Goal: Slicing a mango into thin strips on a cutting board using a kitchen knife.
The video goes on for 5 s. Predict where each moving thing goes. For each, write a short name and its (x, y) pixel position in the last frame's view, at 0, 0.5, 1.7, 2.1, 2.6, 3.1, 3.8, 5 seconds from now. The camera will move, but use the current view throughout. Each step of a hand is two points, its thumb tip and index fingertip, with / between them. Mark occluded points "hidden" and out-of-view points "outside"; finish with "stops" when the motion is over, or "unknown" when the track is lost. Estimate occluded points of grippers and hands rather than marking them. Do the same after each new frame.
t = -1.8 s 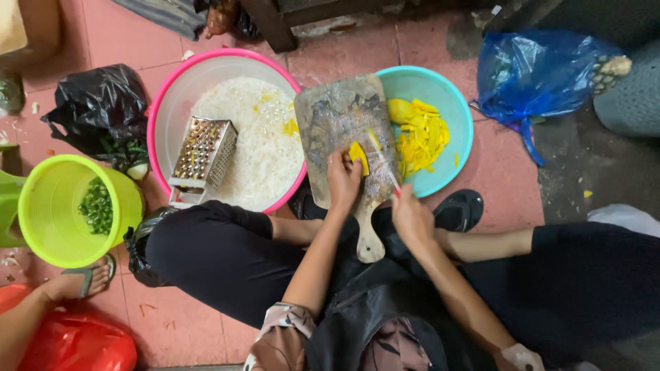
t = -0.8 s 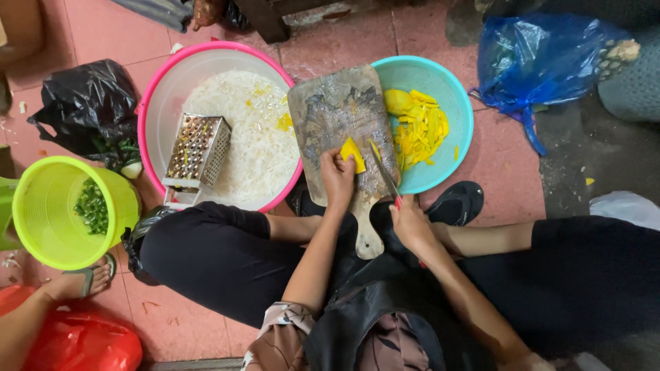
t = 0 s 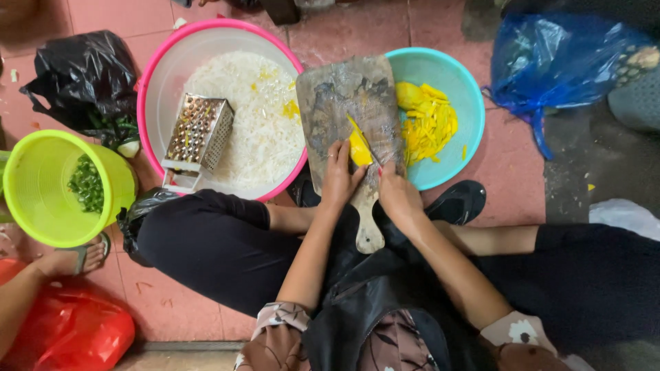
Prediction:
red-handled kitchen knife: (371, 153) (385, 166) (375, 162) (391, 181) (375, 166) (392, 173) (370, 150) (394, 164)
left hand: (366, 166)/(348, 141) (364, 170)/(349, 142) (362, 169)/(348, 140) (361, 168)/(348, 141) (363, 167)/(347, 141) (362, 165)/(349, 142) (364, 165)/(348, 139) (361, 149)/(351, 132)
right hand: (383, 176)/(389, 175) (393, 190)/(404, 187) (387, 183)/(395, 180) (402, 212)/(413, 205) (385, 190)/(393, 187) (401, 203)/(412, 198) (380, 177)/(390, 173) (393, 183)/(403, 178)

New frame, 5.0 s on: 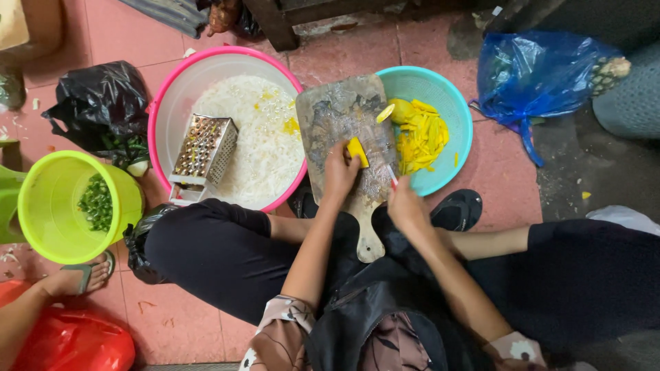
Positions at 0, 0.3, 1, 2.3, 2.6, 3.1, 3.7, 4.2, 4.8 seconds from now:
red-handled kitchen knife: (390, 172) (397, 152) (395, 150) (395, 159) (390, 158) (376, 169) (380, 170) (372, 165) (387, 192)
cut piece of yellow mango: (357, 153) (359, 154) (363, 154) (363, 154) (358, 148) (360, 151) (374, 170) (366, 164) (369, 167)
left hand: (358, 159)/(348, 143) (359, 158)/(350, 145) (369, 118)/(363, 114) (351, 121)/(348, 113) (354, 155)/(342, 146) (362, 151)/(353, 144) (362, 167)/(359, 161) (370, 176)/(362, 166) (370, 176)/(362, 167)
right hand: (389, 191)/(399, 186) (396, 173)/(409, 166) (395, 171)/(409, 162) (398, 183)/(408, 180) (393, 178)/(404, 171) (384, 194)/(393, 187) (388, 197)/(396, 193) (383, 192)/(387, 188) (395, 219)/(402, 218)

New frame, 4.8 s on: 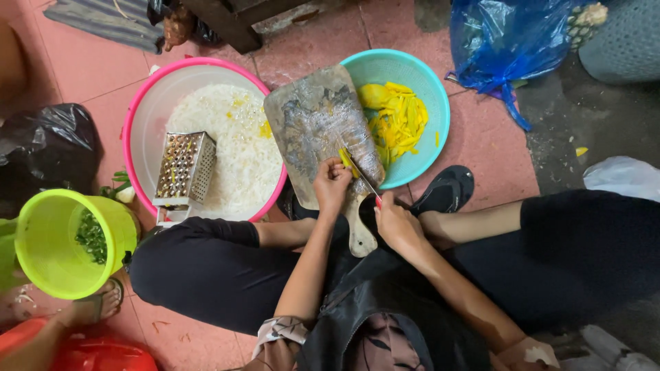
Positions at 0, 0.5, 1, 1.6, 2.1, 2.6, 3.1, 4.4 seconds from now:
red-handled kitchen knife: (368, 183) (359, 174) (376, 188) (354, 175) (371, 186) (355, 179) (376, 186) (388, 200)
left hand: (351, 169)/(341, 162) (350, 171)/(341, 161) (341, 174)/(336, 165) (352, 184)/(337, 164) (352, 181)/(338, 164) (350, 183)/(340, 166) stops
right hand: (380, 210)/(388, 207) (371, 200)/(379, 196) (377, 204)/(387, 195) (371, 202)/(380, 193) (389, 212)/(396, 210) (376, 203)/(380, 201) (391, 211)/(399, 209) (395, 218)/(405, 212)

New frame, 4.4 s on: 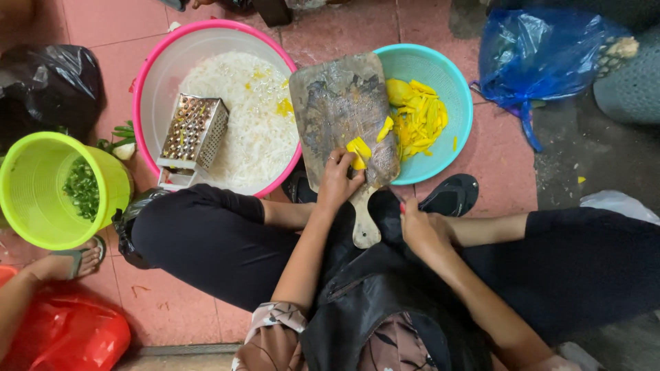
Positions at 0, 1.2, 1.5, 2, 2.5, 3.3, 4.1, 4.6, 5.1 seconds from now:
red-handled kitchen knife: (398, 198) (376, 179) (363, 162) (402, 146) (407, 161) (373, 157) (372, 173) (378, 175) (380, 176)
cut piece of yellow mango: (357, 160) (356, 159) (357, 161) (355, 158) (363, 147) (361, 147) (360, 154) stops
left hand: (362, 170)/(356, 157) (360, 170)/(356, 156) (360, 172)/(357, 157) (361, 168)/(358, 155) (364, 155)/(355, 148) (364, 158)/(360, 154) (363, 164)/(359, 154) stops
right hand: (403, 217)/(413, 212) (392, 204)/(395, 201) (383, 188)/(382, 184) (404, 178)/(415, 176) (408, 187)/(417, 186) (380, 187)/(388, 183) (384, 200)/(394, 193) (390, 196)/(395, 193) (389, 200)/(398, 196)

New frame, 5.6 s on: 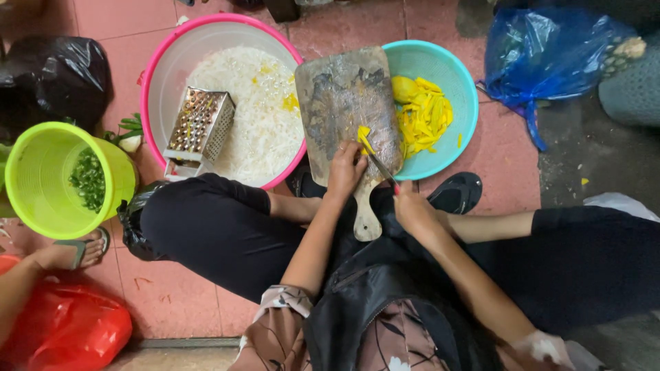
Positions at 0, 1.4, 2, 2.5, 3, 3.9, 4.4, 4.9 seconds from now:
red-handled kitchen knife: (385, 171) (397, 157) (390, 158) (385, 160) (388, 171) (455, 136) (536, 125) (534, 123)
left hand: (365, 158)/(363, 149) (362, 149)/(357, 143) (367, 144)/(362, 146) (363, 143)/(363, 149) (360, 144)/(361, 145) (383, 106)/(383, 92) (422, 128)/(422, 116) (421, 157)/(424, 130)
right hand: (397, 200)/(406, 194) (403, 176)/(412, 169) (399, 187)/(410, 184) (392, 185)/(401, 182) (398, 200)/(409, 196) (454, 155)/(462, 159) (515, 149)/(520, 158) (510, 156)/(516, 164)

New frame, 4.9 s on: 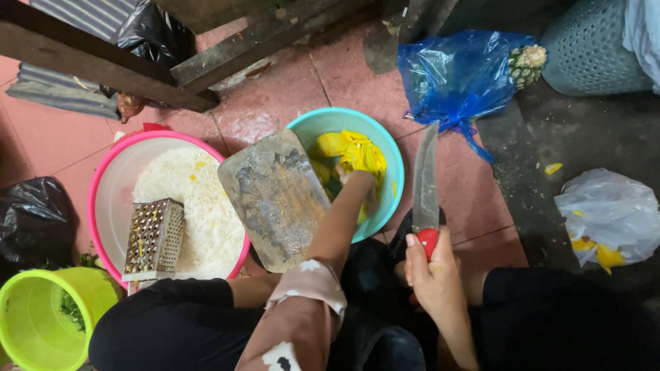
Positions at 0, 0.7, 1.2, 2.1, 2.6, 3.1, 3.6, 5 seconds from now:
red-handled kitchen knife: (426, 201) (356, 191) (320, 185) (275, 267) (272, 276) (267, 271) (285, 256) hidden
whole peeled mango: hidden (314, 188) (289, 207) (278, 212) (276, 218) (287, 216) (292, 231) (264, 217)
left hand: (367, 210)/(367, 178) (310, 185)/(303, 177) (283, 205)/(275, 197) (246, 210)/(271, 199) (244, 206)/(276, 202) (255, 203)/(282, 203) (264, 209)/(288, 208) (233, 212)/(256, 205)
right hand: (411, 241)/(420, 247) (333, 226)/(368, 200) (310, 215)/(322, 219) (295, 286)/(288, 250) (294, 291)/(284, 252) (290, 288)/(284, 240) (304, 273)/(303, 226) unknown

